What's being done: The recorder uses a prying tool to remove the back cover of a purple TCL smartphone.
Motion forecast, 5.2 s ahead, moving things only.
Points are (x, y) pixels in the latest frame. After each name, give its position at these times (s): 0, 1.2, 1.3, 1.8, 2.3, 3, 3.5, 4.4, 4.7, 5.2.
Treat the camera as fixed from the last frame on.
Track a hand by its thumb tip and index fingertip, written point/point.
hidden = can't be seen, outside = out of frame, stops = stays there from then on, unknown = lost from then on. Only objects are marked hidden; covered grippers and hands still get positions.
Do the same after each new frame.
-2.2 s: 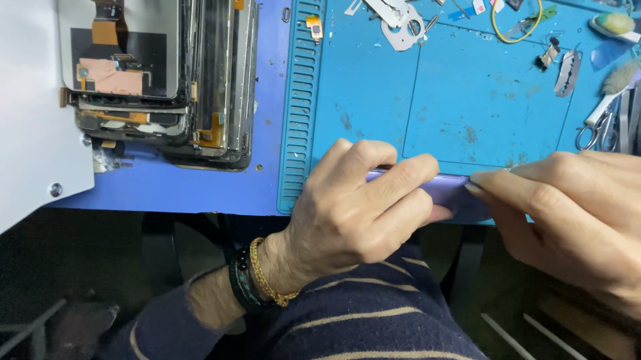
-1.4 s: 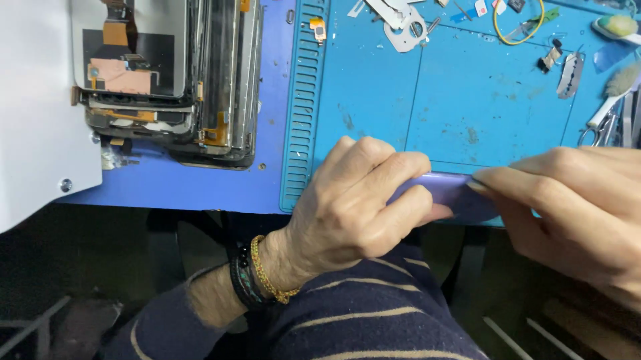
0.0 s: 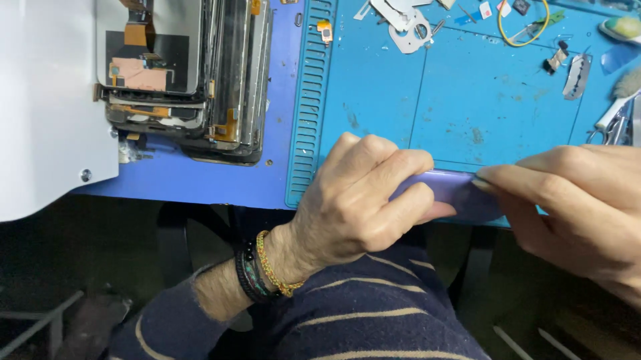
left hand: (446, 218)/(406, 198) (451, 216)/(408, 196) (447, 209)/(402, 196) (446, 210)/(405, 197) (439, 210)/(407, 196) (445, 213)/(406, 196) (443, 213)/(404, 194) (443, 213)/(402, 198) (433, 210)/(404, 193) (440, 212)/(404, 194)
right hand: (491, 179)/(486, 165) (523, 178)/(519, 157) (497, 189)/(489, 167) (482, 180)/(476, 163) (479, 185)/(472, 172) (486, 177)/(480, 165) (486, 175)/(476, 163) (482, 175)/(473, 168) (478, 166)/(468, 163) (490, 173)/(467, 165)

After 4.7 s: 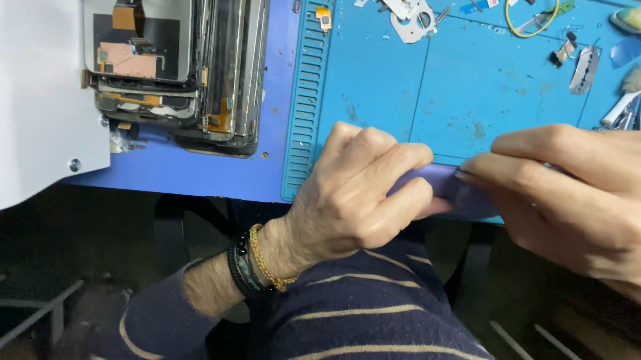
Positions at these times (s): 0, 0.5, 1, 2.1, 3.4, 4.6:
right hand: (486, 169)/(476, 165) (497, 176)/(474, 167) (483, 176)/(470, 170) (494, 195)/(479, 164) (487, 196)/(485, 177) (498, 183)/(500, 170)

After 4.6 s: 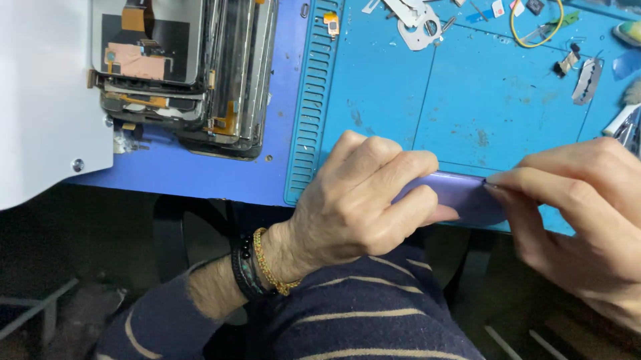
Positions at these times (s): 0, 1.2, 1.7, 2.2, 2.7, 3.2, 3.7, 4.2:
left hand: (451, 220)/(408, 202) (454, 217)/(412, 195) (450, 217)/(416, 195) (444, 212)/(417, 191) (443, 209)/(420, 191) (444, 208)/(416, 196) (442, 212)/(414, 199) (455, 218)/(414, 200)
right hand: (500, 187)/(503, 175) (488, 185)/(482, 173) (478, 182)/(475, 170) (475, 178)/(469, 168) (470, 177)/(467, 167) (470, 178)/(468, 167) (468, 174)/(466, 161) (555, 169)/(554, 168)

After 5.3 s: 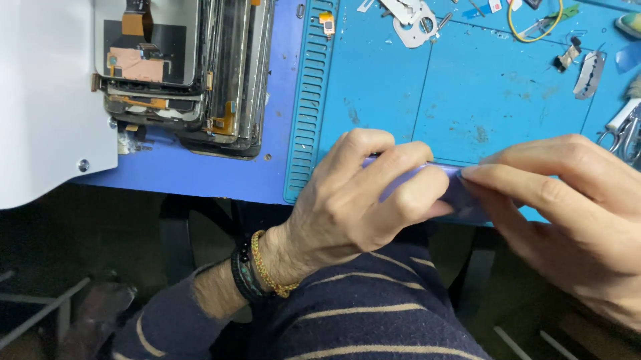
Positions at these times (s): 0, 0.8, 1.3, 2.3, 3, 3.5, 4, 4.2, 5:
purple TCL smartphone: (451, 189) (496, 184) (508, 182) (498, 183) (496, 182) (495, 180) (497, 184) (493, 184) (491, 185)
left hand: (447, 211)/(433, 176) (457, 184)/(438, 152) (465, 184)/(451, 148) (462, 187)/(456, 150) (460, 184)/(456, 150) (460, 188)/(451, 152) (460, 189)/(448, 153) (459, 187)/(451, 150) (458, 190)/(446, 153)
right hand: (479, 184)/(476, 167) (543, 183)/(549, 156) (549, 181)/(554, 165) (543, 185)/(542, 168) (517, 167)/(508, 156) (537, 172)/(528, 159) (539, 166)/(531, 152) (536, 186)/(525, 169) (532, 181)/(528, 167)

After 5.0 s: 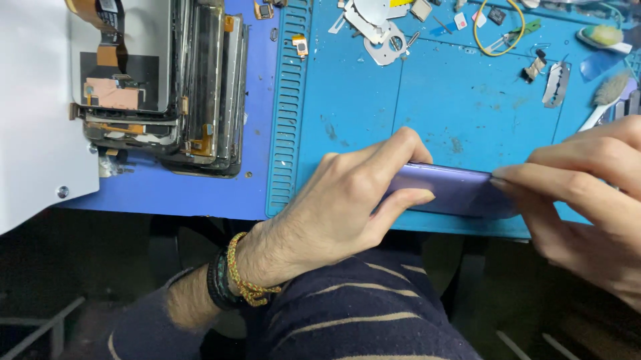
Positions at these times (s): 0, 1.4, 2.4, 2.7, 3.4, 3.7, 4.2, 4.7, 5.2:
right hand: (503, 184)/(495, 171) (480, 178)/(476, 160) (495, 173)/(489, 164) (496, 172)/(486, 163) (483, 182)/(472, 168) (489, 180)/(480, 169) (468, 168)/(455, 155) (479, 163)/(472, 155) (492, 179)/(488, 164)

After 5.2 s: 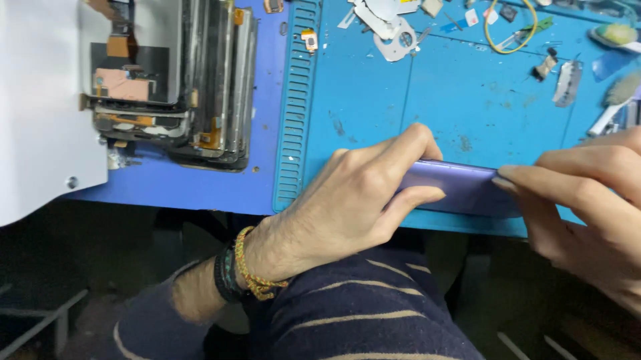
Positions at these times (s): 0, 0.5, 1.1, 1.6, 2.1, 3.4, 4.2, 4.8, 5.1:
purple TCL smartphone: (471, 190) (466, 187) (469, 186) (455, 179) (458, 182) (454, 187) stops
right hand: (504, 181)/(501, 166) (481, 178)/(473, 165) (485, 184)/(475, 164) (466, 160)/(458, 149) (475, 159)/(469, 149) (460, 161)/(447, 154) (451, 156)/(437, 156) (459, 158)/(445, 150) (453, 153)/(441, 150)

